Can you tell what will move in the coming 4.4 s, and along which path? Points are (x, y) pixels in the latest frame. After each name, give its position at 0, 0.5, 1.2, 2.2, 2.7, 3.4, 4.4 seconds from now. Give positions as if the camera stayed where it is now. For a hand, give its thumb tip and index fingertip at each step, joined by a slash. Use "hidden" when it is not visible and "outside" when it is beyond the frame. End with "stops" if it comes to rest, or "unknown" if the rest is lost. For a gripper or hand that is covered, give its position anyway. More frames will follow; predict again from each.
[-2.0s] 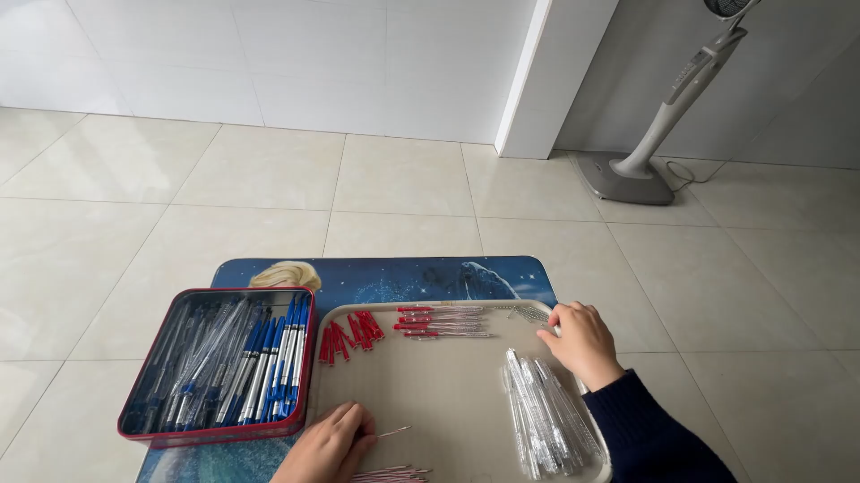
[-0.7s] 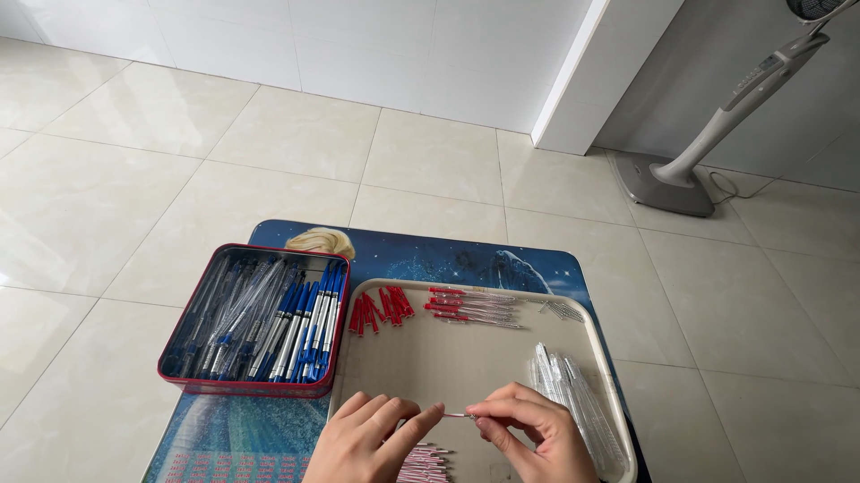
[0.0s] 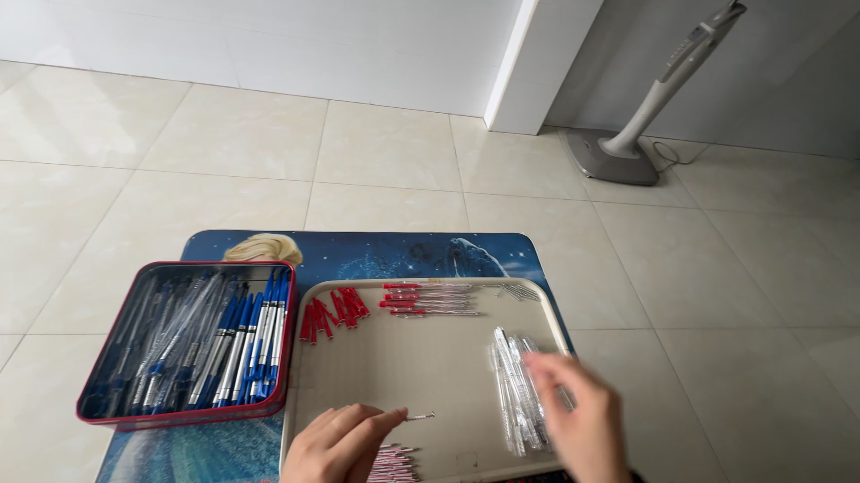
red ink refill: (407, 417) (409, 416) (381, 421) hidden hidden hidden hidden
clear pen barrel: hidden (544, 363) (443, 408) (449, 376) (438, 374) (420, 386) (442, 385)
red pen clicker with clip: hidden hidden hidden hidden (368, 312) (369, 365) (410, 371)
left hand: (384, 430)/(402, 423) (387, 428)/(405, 423) (358, 441)/(374, 425) (331, 322)/(329, 322) (367, 322)/(361, 313) (359, 366)/(364, 355) (392, 377)/(393, 351)
right hand: (537, 379)/(528, 363) (561, 375)/(563, 373) (458, 424)/(439, 397) (437, 392)/(428, 363) (434, 396)/(424, 364) (424, 405)/(419, 381) (431, 400)/(433, 373)

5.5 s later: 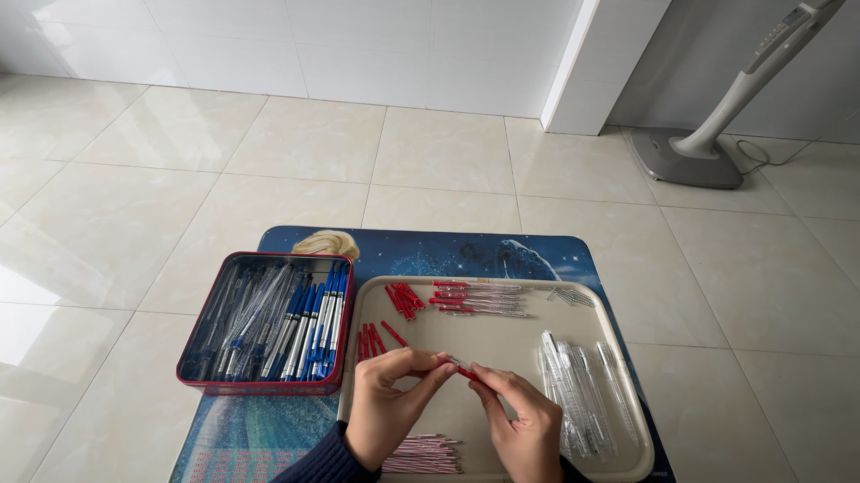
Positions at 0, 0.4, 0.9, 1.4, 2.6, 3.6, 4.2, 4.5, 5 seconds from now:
left hand: (453, 376)/(447, 369) (429, 355)/(440, 362) (420, 356)/(436, 343) (434, 362)/(450, 363) (436, 365)/(457, 354) (440, 289)/(444, 283) (409, 456)/(406, 446) (403, 428)/(404, 423) (404, 389)/(399, 386)
right hand: (474, 392)/(476, 368) (478, 391)/(479, 374) (478, 387)/(481, 366) (476, 384)/(486, 355) (484, 385)/(485, 362) (492, 387)/(502, 351) (496, 394)/(503, 363) (501, 397)/(509, 368) (595, 311)/(590, 306)

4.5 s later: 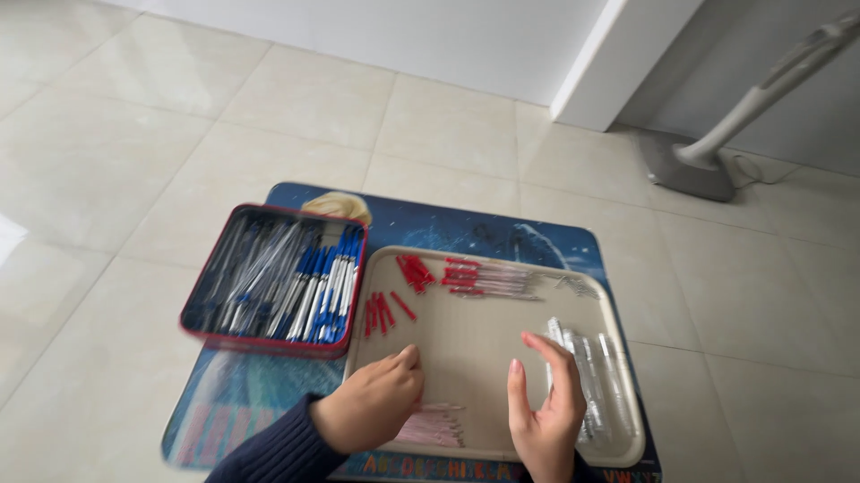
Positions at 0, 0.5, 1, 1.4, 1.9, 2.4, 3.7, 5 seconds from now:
red ink refill: hidden (424, 346) (423, 338) (423, 333) (494, 404) (498, 407) (472, 394) hidden
small metal spring: hidden hidden hidden hidden (528, 382) (519, 387) (486, 390) hidden
clear pen barrel: (614, 380) (614, 380) (614, 380) (614, 380) (614, 380) (614, 380) (546, 375) (495, 354)
left hand: (409, 396)/(410, 391) (415, 358)/(410, 354) (413, 353)/(412, 353) (412, 346)/(412, 348) (486, 427)/(496, 407) (480, 428)/(500, 404) (451, 418)/(475, 395) (409, 317)/(407, 315)
right hand: (514, 369)/(526, 341) (599, 294)/(594, 289) (583, 289)/(583, 292) (591, 289)/(587, 294) (538, 386)/(529, 367) (527, 393)/(521, 368) (539, 394)/(535, 373) (487, 366)/(488, 345)

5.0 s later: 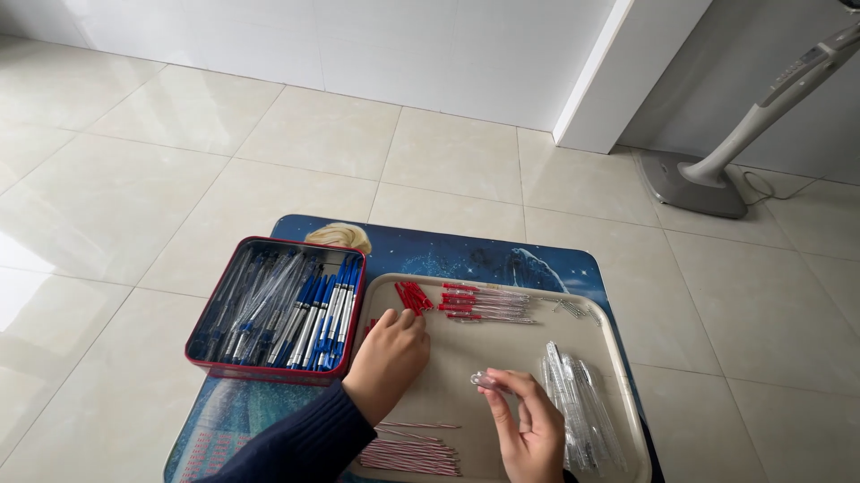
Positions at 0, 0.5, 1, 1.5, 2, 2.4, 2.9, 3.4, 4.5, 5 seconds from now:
clear pen barrel: (494, 385) (482, 384) (476, 387) (484, 392) (484, 390) (484, 395) (486, 393) (484, 392) hidden hidden
red pen clicker with clip: hidden (436, 354) (434, 363) (466, 383) (460, 382) (460, 386) (463, 383) (459, 385) hidden hidden
red ink refill: (414, 425) (414, 425) (414, 425) (414, 425) (414, 425) (414, 425) (414, 425) (414, 425) (414, 425) (472, 406)
left hand: (410, 343)/(409, 341) (440, 357)/(438, 334) (430, 362)/(416, 354) (453, 375)/(447, 362) (440, 385)/(439, 368) (438, 391)/(442, 376) (441, 391)/(450, 366) (442, 390)/(445, 382) (453, 325)/(455, 320) (427, 425)/(424, 418)
right hand: (486, 397)/(488, 376) (473, 396)/(480, 378) (471, 401)/(478, 380) (471, 400)/(475, 377) (474, 402)/(477, 383) (470, 405)/(476, 383) (471, 402)/(476, 381) (470, 404)/(473, 384) (519, 406)/(537, 375) unknown

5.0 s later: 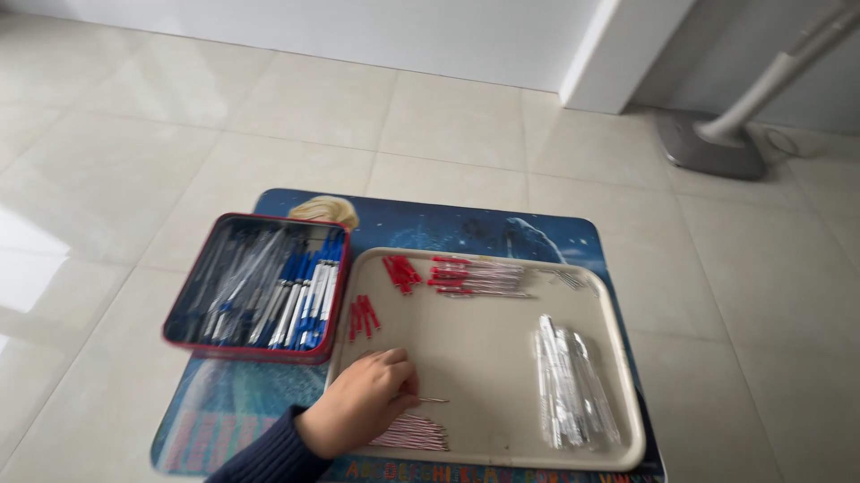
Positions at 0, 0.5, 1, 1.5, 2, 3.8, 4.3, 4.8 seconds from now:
red ink refill: (419, 400) (420, 347) (395, 334) (387, 320) (391, 315) (427, 362) (499, 412) (483, 405)
small metal spring: hidden hidden hidden hidden hidden hidden (516, 388) (495, 391)
left hand: (411, 403)/(408, 397) (412, 359)/(406, 360) (393, 347)/(392, 341) (384, 338)/(381, 328) (381, 331)/(382, 334) (412, 387)/(427, 370) (494, 415)/(502, 395) (478, 417)/(485, 390)

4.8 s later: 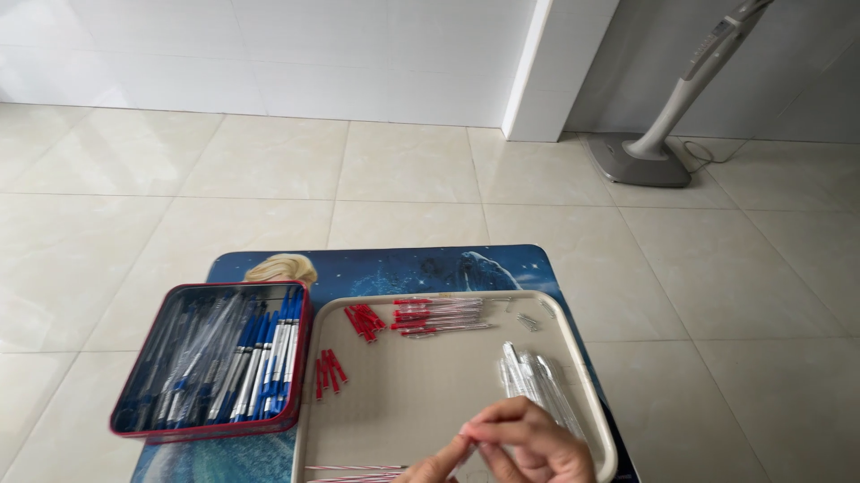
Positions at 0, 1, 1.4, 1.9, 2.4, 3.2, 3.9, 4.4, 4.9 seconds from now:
red ink refill: (459, 461) (429, 457) (442, 448) (399, 451) hidden hidden hidden hidden hidden
small metal spring: (469, 442) (441, 451) (457, 444) hidden hidden hidden hidden hidden hidden
clear pen barrel: hidden (571, 372) (490, 432) (445, 433) (445, 399) (426, 402) (426, 414) (429, 415) (438, 415)
red pen clicker with clip: hidden hidden hidden hidden hidden (352, 392) (372, 420) (403, 416) (406, 411)
left hand: (458, 470)/(462, 439) (426, 479)/(432, 458) (414, 468)/(430, 449) (380, 475)/(395, 452) (348, 390)/(338, 381) (338, 398)/(346, 391) (360, 418)/(353, 427) (408, 419)/(380, 389) (346, 434)/(379, 409)
right hand: (483, 453)/(473, 439) (567, 381)/(563, 367) (487, 433)/(491, 422) (445, 440)/(445, 427) (424, 412)/(434, 398) (416, 415)/(423, 403) (419, 424)/(425, 412) (416, 427)/(421, 405) (418, 425)/(426, 399)

